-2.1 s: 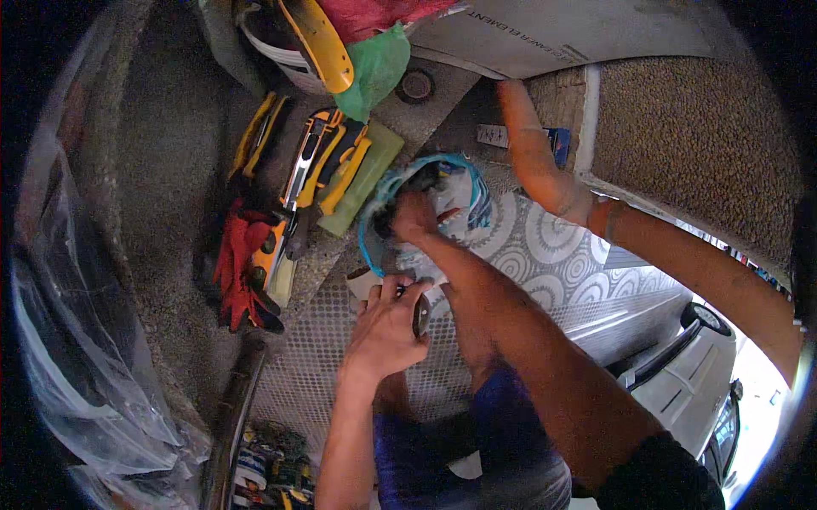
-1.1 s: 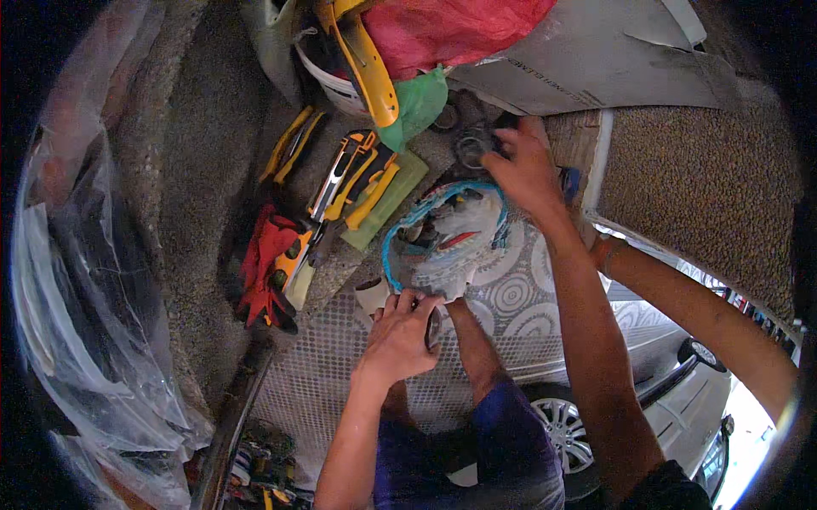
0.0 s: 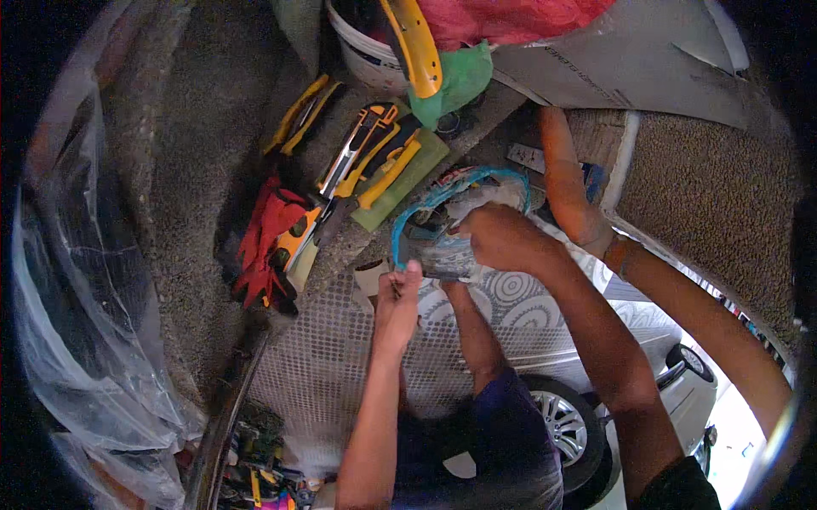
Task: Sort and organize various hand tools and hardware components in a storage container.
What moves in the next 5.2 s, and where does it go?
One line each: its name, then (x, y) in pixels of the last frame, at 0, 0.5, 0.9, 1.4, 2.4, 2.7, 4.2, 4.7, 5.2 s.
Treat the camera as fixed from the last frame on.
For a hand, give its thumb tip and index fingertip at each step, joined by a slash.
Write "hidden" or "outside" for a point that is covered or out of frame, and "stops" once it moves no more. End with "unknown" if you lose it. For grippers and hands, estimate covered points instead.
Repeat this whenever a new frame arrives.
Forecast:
round grinding disc: (396, 287) (411, 280) hidden hidden (419, 307) hidden (321, 308) (309, 308) (302, 305)
blue-rimmed plastic bag: (457, 222) (463, 215) (463, 216) (467, 222) (460, 222) (451, 227) (432, 244) stops
bunch of yellow-handled hand tools: (382, 163) (382, 163) (382, 163) (382, 163) (382, 163) (382, 163) (367, 189) (370, 185) (393, 201)
left hand: (403, 267)/(403, 284) (424, 273)/(412, 271) (422, 270)/(415, 270) (422, 269)/(419, 264) (411, 271)/(412, 271) (412, 277)/(417, 276) (299, 288)/(295, 260) (293, 303)/(287, 260) (286, 304)/(282, 258)
right hand: (475, 244)/(465, 240) (475, 194)/(480, 185) (462, 233)/(468, 224) (478, 220)/(482, 214) (483, 222)/(481, 210) (489, 238)/(485, 224) (389, 190)/(354, 172) (387, 180)/(371, 160) (433, 200)/(411, 181)

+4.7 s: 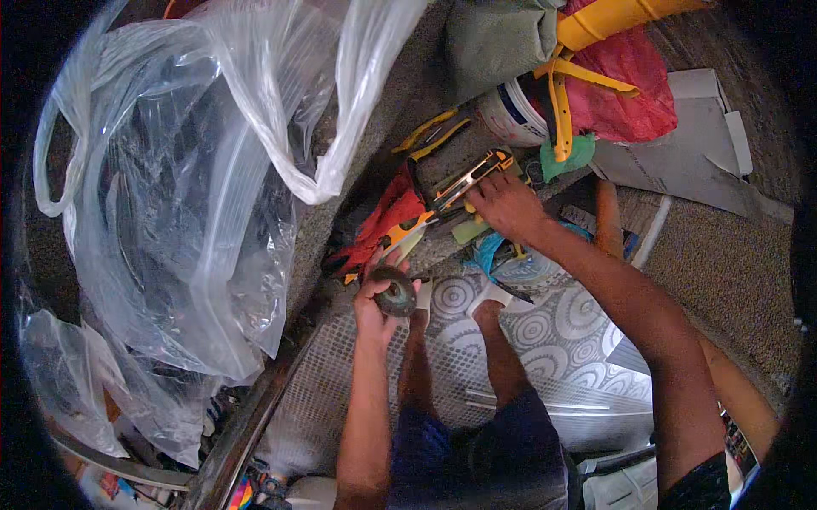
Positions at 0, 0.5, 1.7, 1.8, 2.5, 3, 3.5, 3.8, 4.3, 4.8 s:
bunch of yellow-handled hand tools: (472, 207) (497, 224) (524, 269) (514, 268) hidden hidden hidden hidden hidden hidden
long black and yellow screwdriver: hidden hidden hidden hidden hidden (531, 267) (553, 290) (470, 381) (367, 482) (199, 468)
left hand: (384, 284)/(382, 248) (379, 283)/(378, 244) (488, 295)/(489, 299) (489, 298)/(490, 300) (491, 292)/(492, 293) (487, 290)/(483, 292) (500, 315)/(499, 301) (447, 411)/(447, 398) (335, 499)/(351, 483) (191, 472)/(193, 467)
right hand: (486, 207)/(477, 188) (525, 231)/(513, 213) (500, 274)/(516, 277) (499, 273)/(514, 276) (496, 265)/(496, 258) (546, 285)/(542, 282) (620, 247)/(612, 245) (540, 278)/(526, 281) (404, 455)/(421, 458) (211, 466)/(191, 460)

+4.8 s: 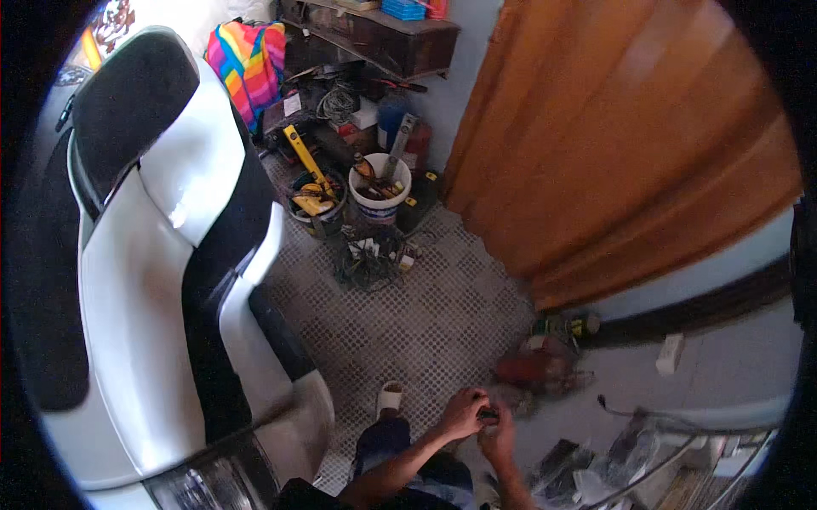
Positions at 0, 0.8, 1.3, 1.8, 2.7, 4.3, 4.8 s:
long black and yellow screwdriver: (486, 414) (407, 153) hidden hidden hidden hidden hidden
left hand: (495, 415)/(488, 402) (405, 279)/(413, 287) (440, 282)/(448, 288) (429, 321)/(420, 321) outside outside outside
right hand: (480, 426)/(494, 405) (411, 154)/(411, 150) (380, 166)/(377, 164) (411, 199)/(414, 200) (372, 480)/(373, 479) outside outside

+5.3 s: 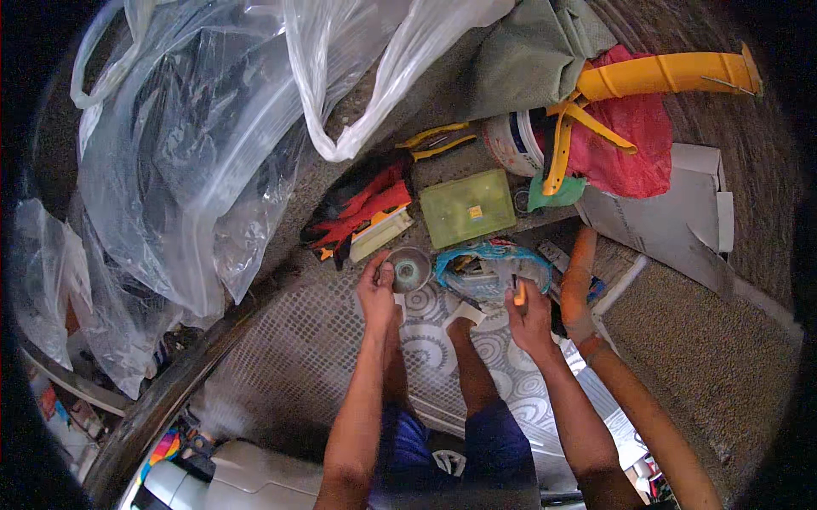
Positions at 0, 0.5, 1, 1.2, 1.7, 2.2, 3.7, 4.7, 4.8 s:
round grinding disc: (407, 269) (391, 269) (337, 284) (314, 273) (322, 266) stops
yellow and black utility knife: (520, 293) (482, 285) (483, 269) (474, 253) (486, 217) (505, 317) (530, 324) (523, 322) (518, 323)
green plastic compartment box: (467, 208) (467, 208) (467, 208) (467, 208) (467, 208) (471, 209) (473, 198) (465, 190) (463, 190)
left hand: (390, 264)/(387, 253) (374, 278)/(369, 273) (326, 299)/(328, 292) (308, 296)/(314, 285) (437, 244)/(432, 232) (466, 206)/(459, 179) (428, 169)/(436, 165) (459, 203)/(475, 180) (457, 203)/(471, 186)
right hand: (509, 301)/(515, 285) (474, 296)/(478, 273) (477, 283)/(479, 259) (478, 267)/(481, 243) (494, 223)/(497, 207) (492, 316)/(493, 318) (518, 326)/(521, 323) (512, 322)/(516, 318) (510, 324)/(513, 319)

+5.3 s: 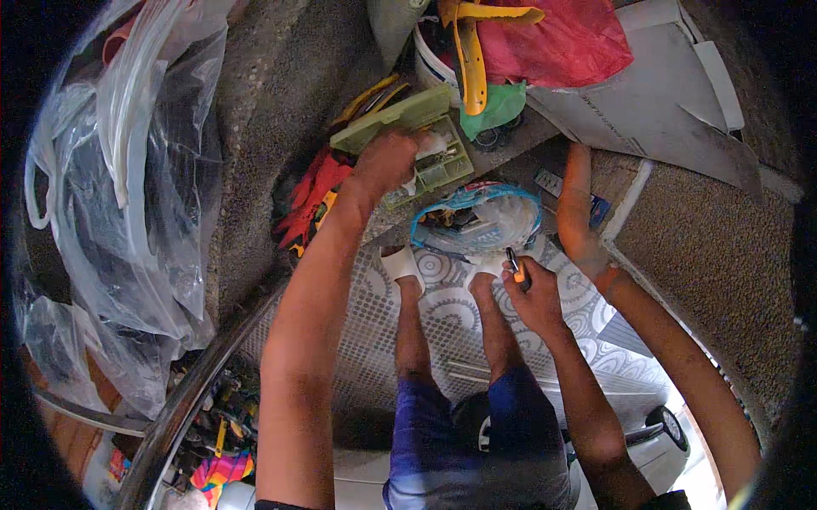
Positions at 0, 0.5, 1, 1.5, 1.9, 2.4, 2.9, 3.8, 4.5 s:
yellow and black utility knife: (517, 270) (525, 259) (529, 270) (507, 250) (504, 259) hidden hidden hidden hidden
yellow-handled pliers: (369, 101) (369, 101) (369, 101) (369, 101) (369, 101) (369, 101) (369, 101) (369, 101) (347, 130)
left hand: (406, 164)/(423, 145) (405, 203)/(415, 166) (408, 202)/(409, 190) (397, 204)/(388, 192) (408, 275)/(403, 268) (459, 248)/(457, 269) (444, 258)/(449, 266) (395, 278)/(400, 278) (333, 201)/(309, 165)
right hand: (508, 272)/(513, 267) (511, 274)/(520, 250) (524, 282)/(528, 257) (522, 263)/(524, 248) (516, 270)/(510, 255) (467, 236)/(472, 227) (536, 152)/(536, 145) (422, 144)/(410, 124) (396, 106)/(392, 92)

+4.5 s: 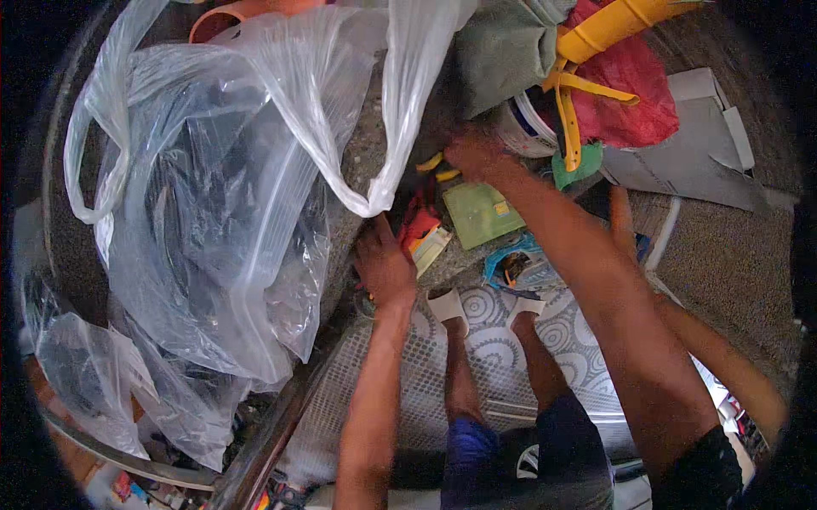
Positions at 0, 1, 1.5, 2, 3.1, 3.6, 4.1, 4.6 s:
blue-rimmed plastic bag: (526, 269) (550, 258) (539, 262) (557, 261) stops
yellow-handled pliers: (439, 166) (531, 265) hidden hidden hidden hidden hidden hidden
red and black work gloves: (416, 222) (553, 301) (552, 315) (498, 324) (516, 340) (524, 336) (460, 349) (481, 370)
small orange spirit level: (418, 239) (418, 239) (418, 239) (407, 253) (531, 266) stops
left hand: (424, 235)/(405, 198) (535, 320)/(538, 276) (532, 330)/(530, 297) (487, 337)/(480, 303) (505, 352)/(508, 312) (505, 354)/(501, 324) (472, 363)/(459, 336) (451, 352)/(450, 325)
right hand: (483, 146)/(477, 132) (560, 268)/(563, 260) (565, 252)/(558, 245) (443, 240)/(423, 226) (546, 283)/(554, 270) (531, 326)/(530, 315) (495, 368)/(499, 319) (498, 407)/(517, 358)

